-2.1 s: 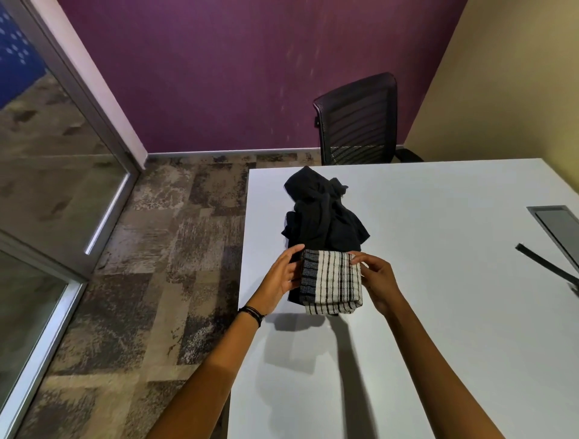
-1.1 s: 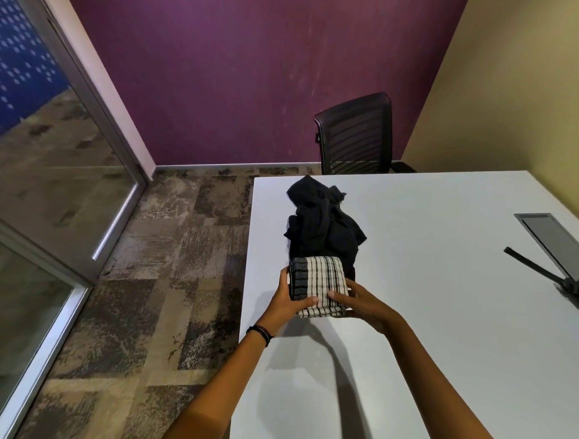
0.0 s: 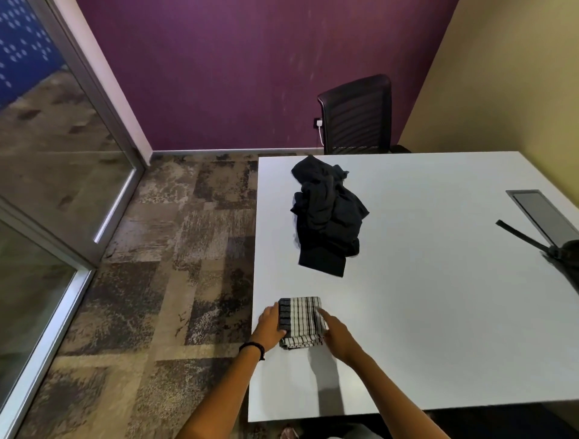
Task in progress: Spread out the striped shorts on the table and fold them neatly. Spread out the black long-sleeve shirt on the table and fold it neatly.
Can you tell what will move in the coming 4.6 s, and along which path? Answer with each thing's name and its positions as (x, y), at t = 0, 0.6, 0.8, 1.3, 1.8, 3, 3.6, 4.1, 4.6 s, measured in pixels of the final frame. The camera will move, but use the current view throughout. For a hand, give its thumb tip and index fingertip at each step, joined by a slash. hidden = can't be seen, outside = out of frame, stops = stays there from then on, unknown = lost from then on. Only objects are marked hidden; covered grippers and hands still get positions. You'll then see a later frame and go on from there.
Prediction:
black long-sleeve shirt: (327, 215) (327, 215) (327, 215) (327, 215) (327, 215) (335, 209) (356, 210) (359, 230) (377, 248)
left hand: (285, 330)/(278, 301) (287, 341)/(293, 315) (286, 343)/(293, 317) (299, 317)/(294, 320) (309, 259)/(306, 248) (327, 177)/(318, 175) (420, 218)/(426, 213) (397, 273)/(399, 262) (383, 294)/(385, 283)
right hand: (325, 330)/(318, 307) (329, 352)/(315, 324) (329, 351)/(316, 324) (336, 321)/(323, 324) (364, 287)/(351, 277) (364, 285)/(352, 274) (417, 207)/(399, 216) (404, 238)/(414, 248) (455, 267)/(463, 255)

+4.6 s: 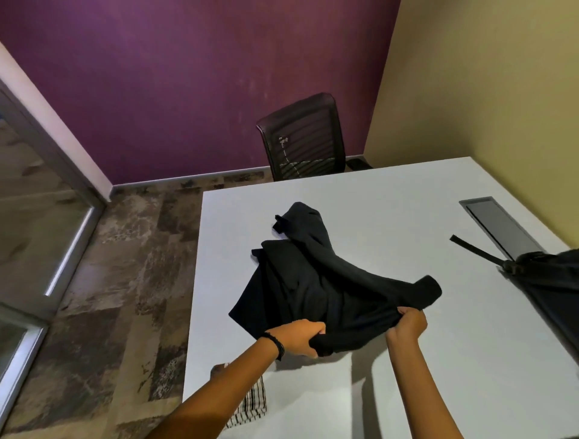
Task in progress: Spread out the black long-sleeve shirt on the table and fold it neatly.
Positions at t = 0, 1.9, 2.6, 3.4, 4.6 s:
black long-sleeve shirt: (318, 290) (347, 206) (326, 281) (320, 286) (314, 280)
left hand: (316, 353)/(318, 340) (254, 195)/(243, 192) (282, 312)/(273, 309) (324, 365)/(337, 356) (264, 279)/(261, 270)
right hand: (394, 312)/(401, 297) (466, 174)/(486, 156) (421, 300)/(446, 293) (329, 343)/(322, 337) (309, 291)/(298, 290)

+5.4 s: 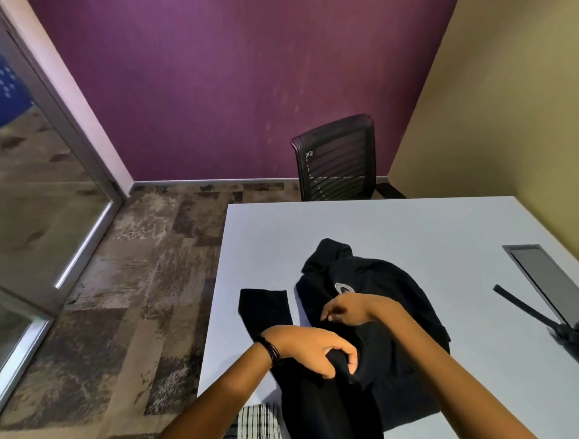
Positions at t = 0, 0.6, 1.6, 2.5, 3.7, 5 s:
black long-sleeve shirt: (362, 337) (359, 365) (370, 316) (383, 267) (377, 261) (383, 231)
left hand: (330, 366)/(353, 368) (328, 351)/(350, 355) (324, 199)/(323, 205) (274, 116)/(287, 121) (224, 98)/(237, 111) (284, 76)/(288, 82)
right hand: (336, 315)/(322, 321) (371, 318)/(360, 314) (491, 254)/(488, 231) outside outside (559, 90)/(543, 90)

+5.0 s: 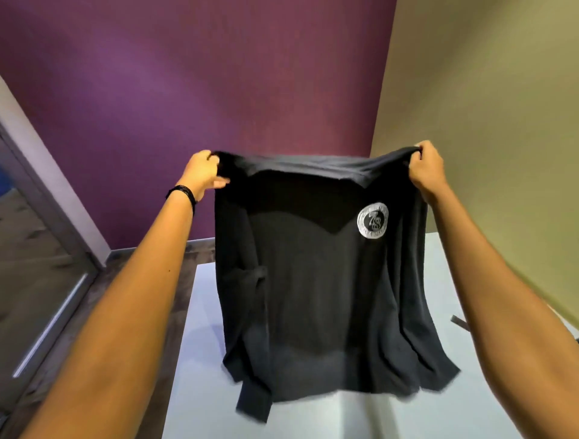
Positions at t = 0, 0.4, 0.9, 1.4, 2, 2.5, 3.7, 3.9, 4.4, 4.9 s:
black long-sleeve shirt: (321, 276) (317, 198) (324, 276) (329, 351) (337, 398) (338, 413) (350, 398) (350, 398) (350, 398) (357, 380)
left hand: (215, 161)/(221, 164) (205, 124)/(214, 132) (221, 259)/(220, 266) outside outside outside (253, 389)/(260, 380) (247, 370)/(250, 356) (251, 346)/(249, 336) (257, 347)/(259, 339)
right hand: (420, 155)/(413, 154) (447, 130)/(439, 116) (461, 244)/(442, 236) (505, 360)/(496, 386) outside outside (346, 372)/(341, 369) (331, 363)/(325, 360) (278, 311)/(275, 305) (257, 305)/(257, 301)

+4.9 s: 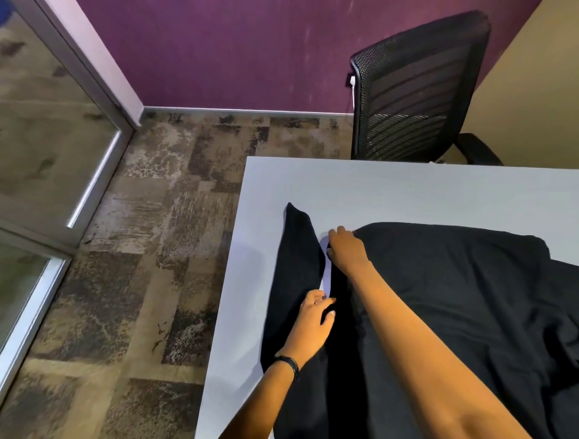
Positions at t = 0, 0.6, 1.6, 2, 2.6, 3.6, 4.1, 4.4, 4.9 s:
black long-sleeve shirt: (430, 339) (420, 346) (413, 342) (406, 342) (410, 346) (432, 353) (427, 353) (429, 351) (422, 345)
left hand: (333, 310)/(334, 294) (332, 249)/(345, 259) (322, 193)/(319, 195) (352, 236)/(338, 221) (311, 321)/(305, 306) (416, 395)/(407, 332) (405, 329)/(413, 326) (363, 230)/(357, 212) (363, 204)/(370, 200)
right hand: (333, 242)/(333, 235) (372, 230)/(368, 222) (369, 205)/(360, 196) (345, 208)/(347, 208) (378, 208)/(360, 197) (430, 231)/(421, 215) (419, 229)/(416, 223) (458, 239)/(452, 221) (475, 219)/(471, 218)

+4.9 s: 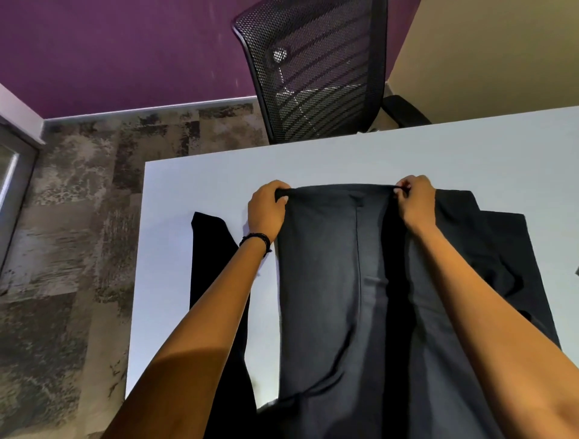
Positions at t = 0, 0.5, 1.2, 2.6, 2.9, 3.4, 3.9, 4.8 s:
black long-sleeve shirt: (385, 321) (386, 328) (386, 328) (387, 329) (389, 330) (399, 333) (393, 332) (402, 326)
left hand: (281, 196)/(289, 190) (283, 249)/(279, 220) (252, 414)/(253, 378) outside outside outside outside outside
right hand: (403, 189)/(399, 188) (388, 224)/(389, 194) (382, 407)/(366, 375) outside outside outside outside outside

